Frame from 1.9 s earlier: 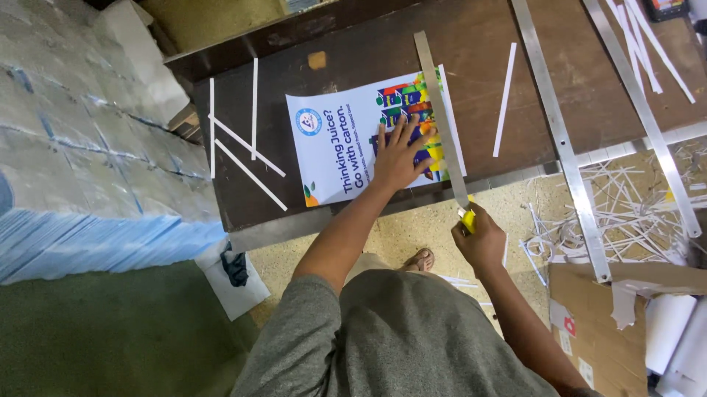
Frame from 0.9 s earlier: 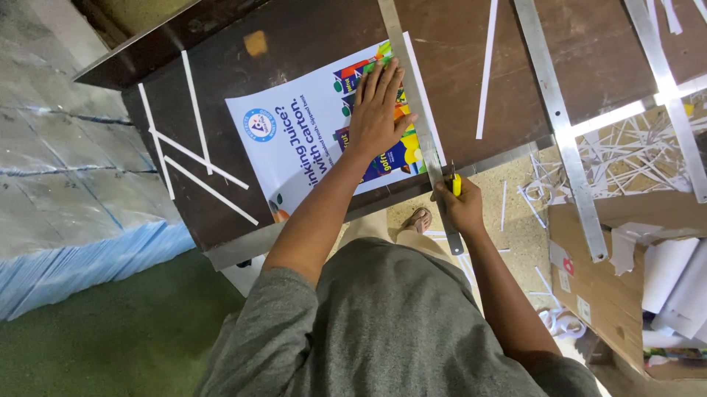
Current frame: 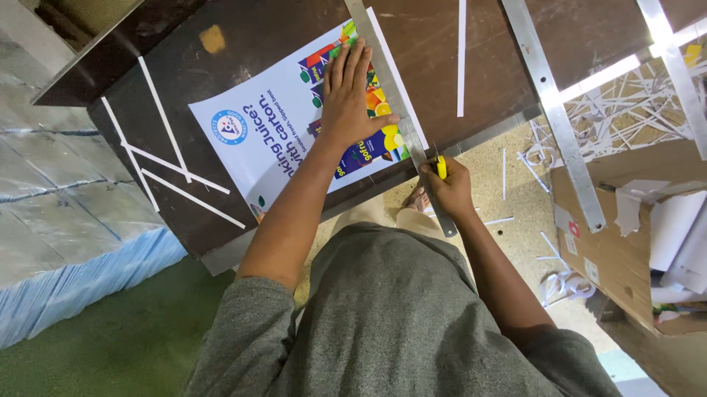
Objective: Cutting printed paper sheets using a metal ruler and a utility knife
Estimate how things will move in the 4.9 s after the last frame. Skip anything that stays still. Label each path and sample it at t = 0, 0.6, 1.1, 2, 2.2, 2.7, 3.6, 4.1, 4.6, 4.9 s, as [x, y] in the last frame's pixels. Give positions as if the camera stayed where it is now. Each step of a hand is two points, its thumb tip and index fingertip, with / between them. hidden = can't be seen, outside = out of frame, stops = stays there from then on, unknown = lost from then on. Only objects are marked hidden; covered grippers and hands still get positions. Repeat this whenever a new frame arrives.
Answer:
yellow utility knife: [441, 165] [441, 167] [441, 167] [440, 86] [399, 23] [380, 22] [427, 147] [441, 173] [429, 183] [494, 142]
narrow metal ruler: [398, 110] [398, 112] [398, 111] [395, 99] [397, 95] [397, 92] [400, 101] [396, 103] [384, 87] [459, 27]
juice poster: [307, 119] [308, 120] [309, 120] [307, 122] [309, 123] [314, 125] [305, 122] [305, 126] [303, 145] [309, 122]
left hand: [403, 119]/[368, 48] [403, 120]/[368, 49] [402, 120]/[368, 50] [403, 124]/[369, 48] [405, 133]/[376, 49] [409, 128]/[374, 48] [405, 127]/[368, 44] [400, 128]/[370, 51] [308, 151]/[279, 146] [249, 174]/[243, 172]
right hand: [424, 169]/[429, 176] [423, 169]/[429, 175] [422, 169]/[425, 176] [438, 103]/[445, 84] [389, 29]/[399, 24] [391, 37]/[374, 6] [436, 160]/[425, 133] [448, 189]/[440, 168] [429, 194]/[443, 179] [489, 152]/[504, 134]

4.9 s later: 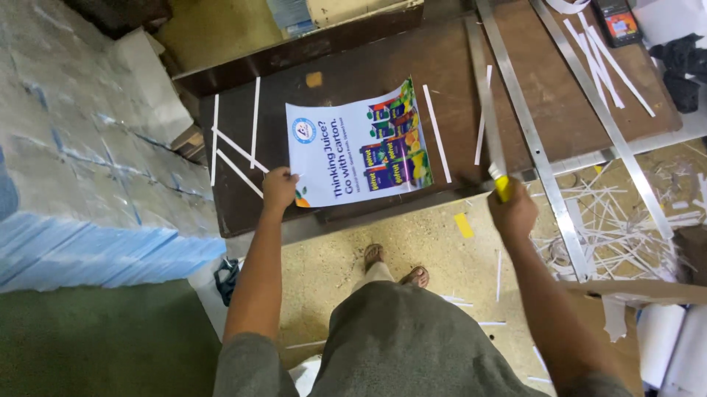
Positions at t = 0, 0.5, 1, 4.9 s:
yellow utility knife: [500, 184] [520, 166] [554, 206] [675, 385]
narrow metal ruler: [484, 99] [493, 77] hidden [581, 169]
juice poster: [358, 149] [254, 134] [428, 130] outside
left hand: [297, 174]/[292, 173] [207, 184]/[212, 180] [355, 134]/[358, 119] [607, 218]/[622, 185]
right hand: [496, 192]/[508, 178] [515, 174]/[528, 156] [548, 212]/[567, 204] [662, 380]/[670, 383]

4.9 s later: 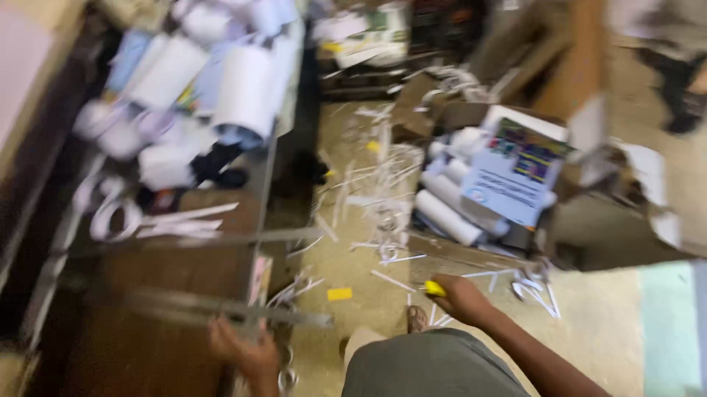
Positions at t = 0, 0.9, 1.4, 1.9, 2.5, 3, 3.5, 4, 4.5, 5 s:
yellow utility knife: [434, 289] hidden hidden [440, 278] [287, 310] [176, 363] [245, 323] [256, 329] [233, 350] [232, 314]
narrow metal ruler: [226, 309] [111, 289] [111, 289] [111, 289] [111, 289] [111, 289] [111, 289] [111, 289] [120, 368] [154, 313]
long juice poster sheet: [243, 90] [213, 84] [128, 60] outside outside outside outside outside outside outside
left hand: [264, 317]/[231, 309] [201, 111]/[209, 127] [79, 59]/[89, 63] outside outside outside outside outside outside outside

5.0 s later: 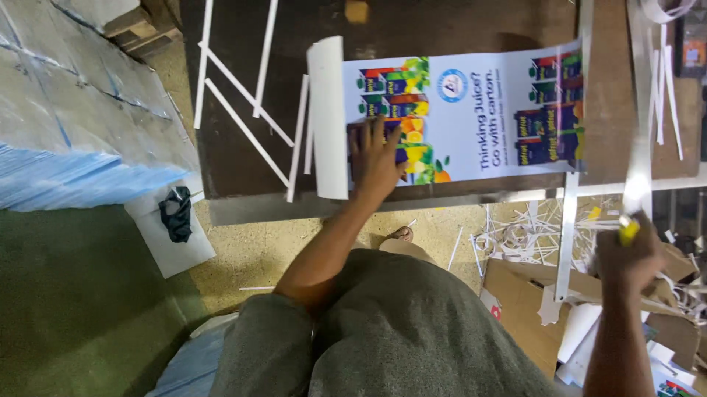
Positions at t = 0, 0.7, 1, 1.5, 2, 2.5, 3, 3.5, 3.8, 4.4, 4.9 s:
yellow utility knife: [627, 232] [568, 261] [514, 247] [439, 229] [449, 215] [449, 203] stops
narrow metal ruler: [638, 138] [582, 138] [501, 112] [416, 110] [420, 118] [418, 130] [418, 130] [419, 136] stops
long juice poster sheet: [447, 119] [442, 112] [457, 113] [476, 115] [478, 114] [479, 112] [477, 111] [477, 116] stops
left hand: [409, 162]/[399, 124] [379, 157]/[365, 118] [389, 148]/[388, 116] [438, 123]/[430, 94] [435, 147]/[433, 85] stops
right hand: [612, 232]/[625, 215] [564, 254]/[562, 251] [503, 240]/[513, 222] [430, 232]/[445, 219] [438, 214]/[442, 209] [436, 203]/[435, 204] stops

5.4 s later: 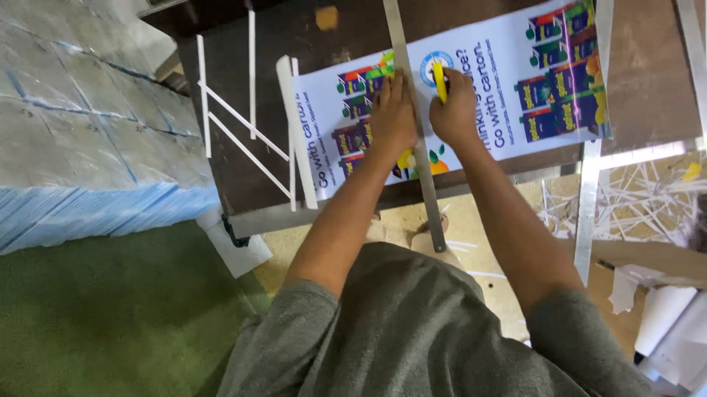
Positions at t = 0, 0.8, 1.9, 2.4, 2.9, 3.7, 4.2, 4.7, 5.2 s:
yellow utility knife: [440, 81] [421, 58] [445, 207] [437, 203] [449, 206] outside outside outside [574, 380]
narrow metal ruler: [415, 121] [418, 113] [414, 122] [410, 93] [415, 94] outside outside outside [683, 312]
long juice poster sheet: [447, 105] [441, 101] [520, 86] stops
juice poster: hidden hidden [346, 128] [341, 131] [304, 135] [660, 278] outside outside outside
left hand: [416, 146]/[406, 75] [422, 147]/[408, 76] [417, 148]/[404, 80] [295, 144]/[274, 136] [235, 154]/[234, 162] [581, 215]/[593, 204] outside [562, 340]/[558, 337] [609, 212]/[605, 180]
right hand: [443, 100]/[442, 74] [426, 72]/[424, 48] [448, 222]/[446, 199] [426, 214]/[446, 203] [441, 213]/[452, 189] outside outside outside [554, 377]/[590, 376]

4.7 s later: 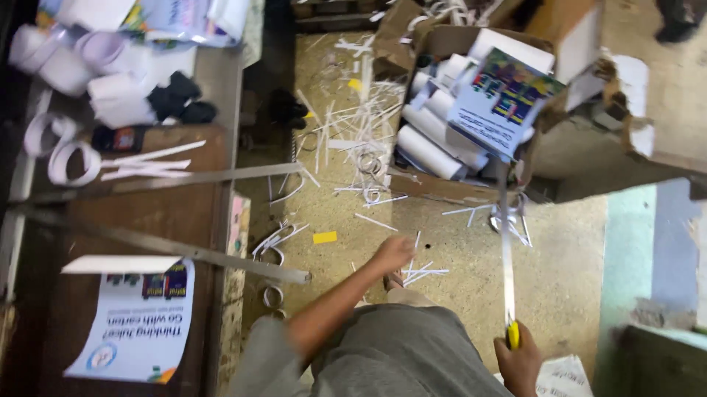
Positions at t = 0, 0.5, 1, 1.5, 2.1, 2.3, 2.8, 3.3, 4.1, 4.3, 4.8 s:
yellow utility knife: [513, 334] [422, 262] [367, 304] [241, 359] [199, 351] [202, 347] [207, 336] [217, 312] stops
narrow metal ruler: [507, 248] [366, 179] [297, 216] [149, 354] [117, 347] [119, 337] [123, 327] [153, 322] [155, 321] stops
long juice poster sheet: [135, 318] [135, 318] [133, 306] outside outside outside outside outside stops
left hand: [412, 245]/[413, 244] [286, 213]/[267, 209] [139, 348]/[140, 356] outside outside [118, 378]/[84, 373] [145, 323]/[96, 325] [151, 317]/[94, 323] [157, 317]/[92, 322] stops
right hand: [500, 339]/[511, 323] [420, 277]/[418, 250] [359, 309]/[357, 292] [245, 359]/[224, 349] [204, 349]/[181, 344] [205, 346]/[184, 339] [214, 337]/[189, 324] [215, 327]/[226, 322] [209, 324]/[216, 322] stops

